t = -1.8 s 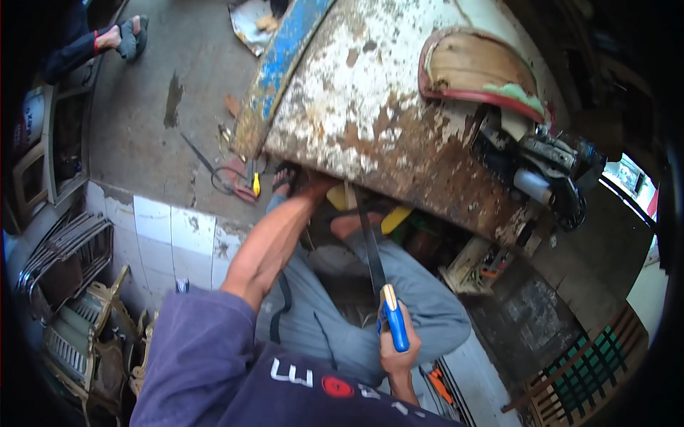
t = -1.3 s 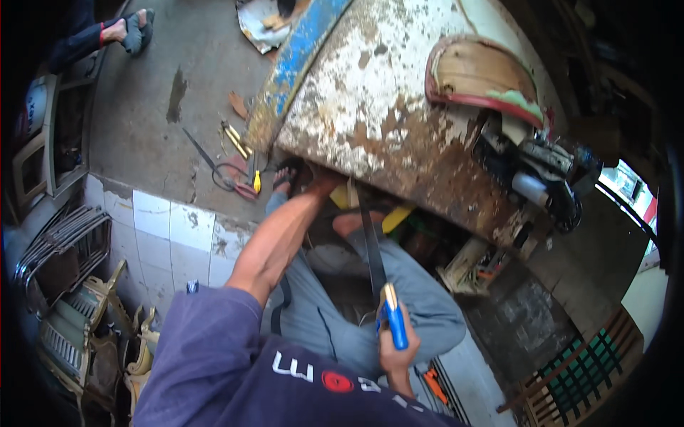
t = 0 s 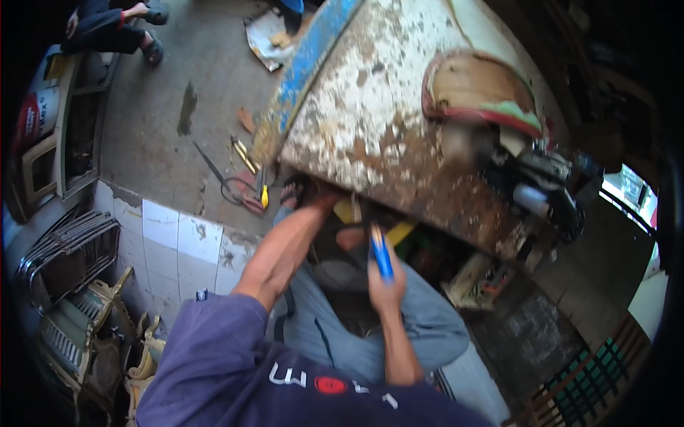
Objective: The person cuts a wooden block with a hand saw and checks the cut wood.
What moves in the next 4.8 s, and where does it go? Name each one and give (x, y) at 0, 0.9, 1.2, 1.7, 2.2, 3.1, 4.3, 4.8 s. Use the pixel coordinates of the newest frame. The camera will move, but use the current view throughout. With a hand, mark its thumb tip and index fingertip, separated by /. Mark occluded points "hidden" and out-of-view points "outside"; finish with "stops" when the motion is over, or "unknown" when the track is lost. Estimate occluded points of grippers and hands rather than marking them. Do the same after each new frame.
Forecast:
hand saw with blue handle: (373, 230) (375, 222) (383, 238) (374, 229) (369, 213) (362, 229) (335, 223) (324, 220)
wooden block: hidden hidden hidden (357, 206) (361, 204) (361, 204) (349, 219) (343, 217)
yellow plastic stool: (369, 217) (369, 217) (369, 217) (369, 217) (358, 187) (348, 190) (329, 195) (329, 195)
right hand: (377, 264)/(381, 248) (377, 245)/(384, 228) (379, 270)/(389, 250) (382, 264)/(389, 234) (390, 259)/(392, 229) (386, 279)/(392, 250) (362, 260)/(361, 230) (349, 258)/(349, 225)

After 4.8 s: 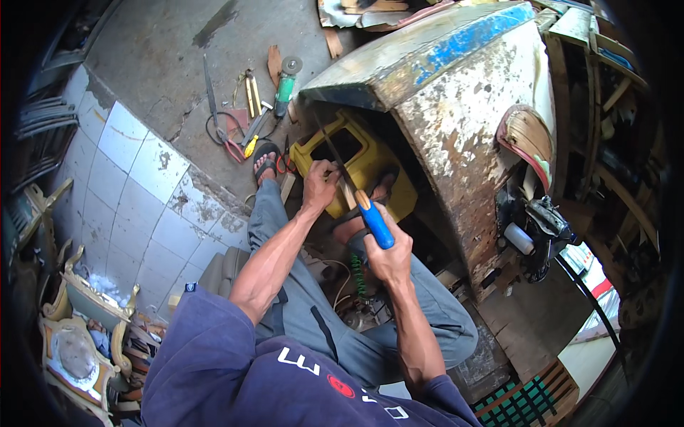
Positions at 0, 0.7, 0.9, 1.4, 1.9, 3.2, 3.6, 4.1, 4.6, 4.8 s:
hand saw with blue handle: (354, 189) (355, 182) (378, 257) (376, 252) (381, 260) (369, 240) (339, 164) (374, 254) (374, 242) (365, 213)
wooden block: (347, 194) (353, 193) (342, 186) (339, 182) (346, 190) (336, 182) (340, 186) (343, 188) (344, 190) (350, 192)
left hand: (337, 174)/(335, 171) (339, 171)/(339, 172) (334, 174)/(333, 174) (336, 171)/(334, 171) (334, 169)/(333, 169) (451, 282)/(420, 287) (377, 175)/(373, 184) (334, 168)/(337, 177) (336, 168)/(342, 168) (344, 165)/(349, 165)
right hand: (370, 235)/(378, 203) (370, 222)/(374, 193) (398, 312)/(401, 277) (395, 303)/(401, 270) (396, 309)/(400, 275) (389, 301)/(389, 273) (361, 215)/(366, 198) (397, 310)/(404, 271) (399, 292)/(403, 257) (389, 262)/(393, 231)

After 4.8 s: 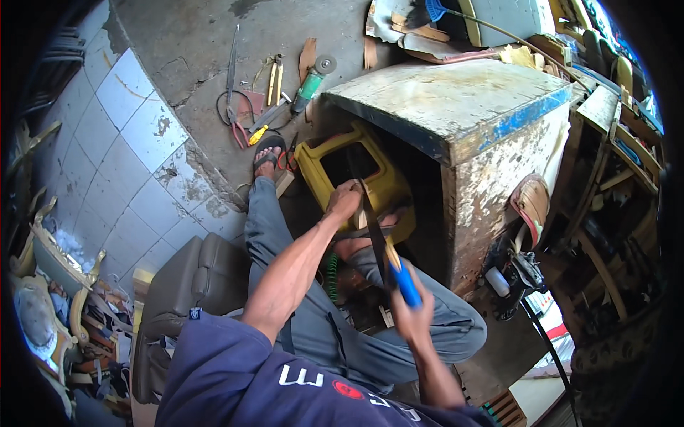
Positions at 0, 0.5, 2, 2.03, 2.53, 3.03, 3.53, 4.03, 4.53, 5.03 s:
hand saw with blue handle: (381, 240) (383, 259) (378, 233) (373, 209) (375, 209) (378, 214) (372, 217) (376, 224) (378, 231) (373, 229)
right hand: (397, 289)/(404, 261) (402, 308)/(407, 281) (394, 283)/(401, 259) (392, 259)/(397, 236) (389, 257)/(398, 233) (391, 268)/(398, 241) (389, 273)/(397, 249) (393, 279)/(399, 255) (389, 285)/(395, 259) (390, 284)/(397, 258)

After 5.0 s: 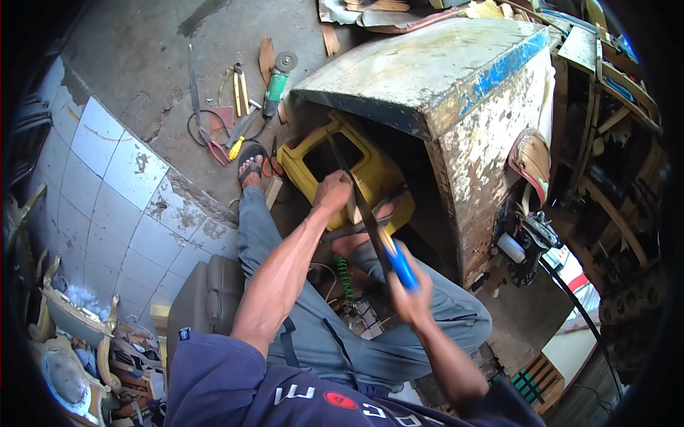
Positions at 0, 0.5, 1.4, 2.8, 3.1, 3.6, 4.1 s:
hand saw with blue handle: (371, 222) (380, 231) (404, 281) (421, 274) (390, 187) (394, 193) (490, 334)
wooden block: (354, 207) (352, 204) (343, 199) (342, 197) (348, 191) (345, 189) (348, 194)
left hand: (349, 179)/(350, 179) (346, 177)/(347, 177) (334, 178)/(335, 181) (334, 174)/(336, 181) (350, 180)/(351, 189) (346, 178)/(347, 189) (348, 196)/(337, 184)
right hand: (398, 278)/(402, 248) (398, 286)/(403, 257) (409, 327)/(416, 293) (406, 316)/(413, 283) (382, 228)/(383, 209) (380, 241)/(385, 214) (483, 416)/(500, 387)

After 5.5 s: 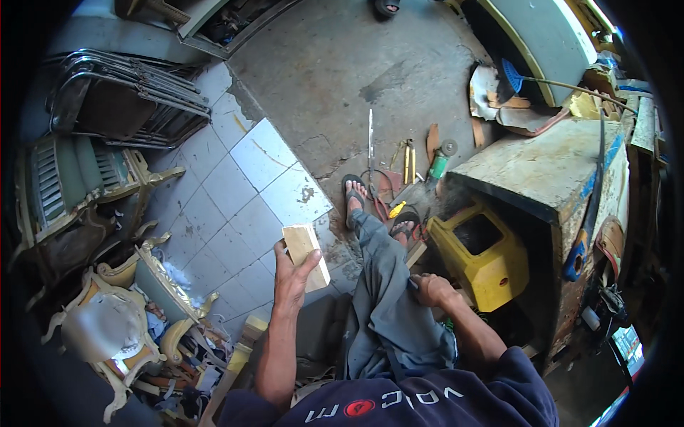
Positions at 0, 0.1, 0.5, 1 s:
wooden block: (306, 256) (305, 238) (319, 132) (342, 133)
left hand: (322, 251)/(298, 237) (319, 235)/(299, 218) (323, 141)/(312, 127) (338, 142)/(334, 135)
right hand: (417, 290)/(413, 275) (402, 271)/(400, 257) (382, 229)/(382, 222) (369, 164)/(376, 155)

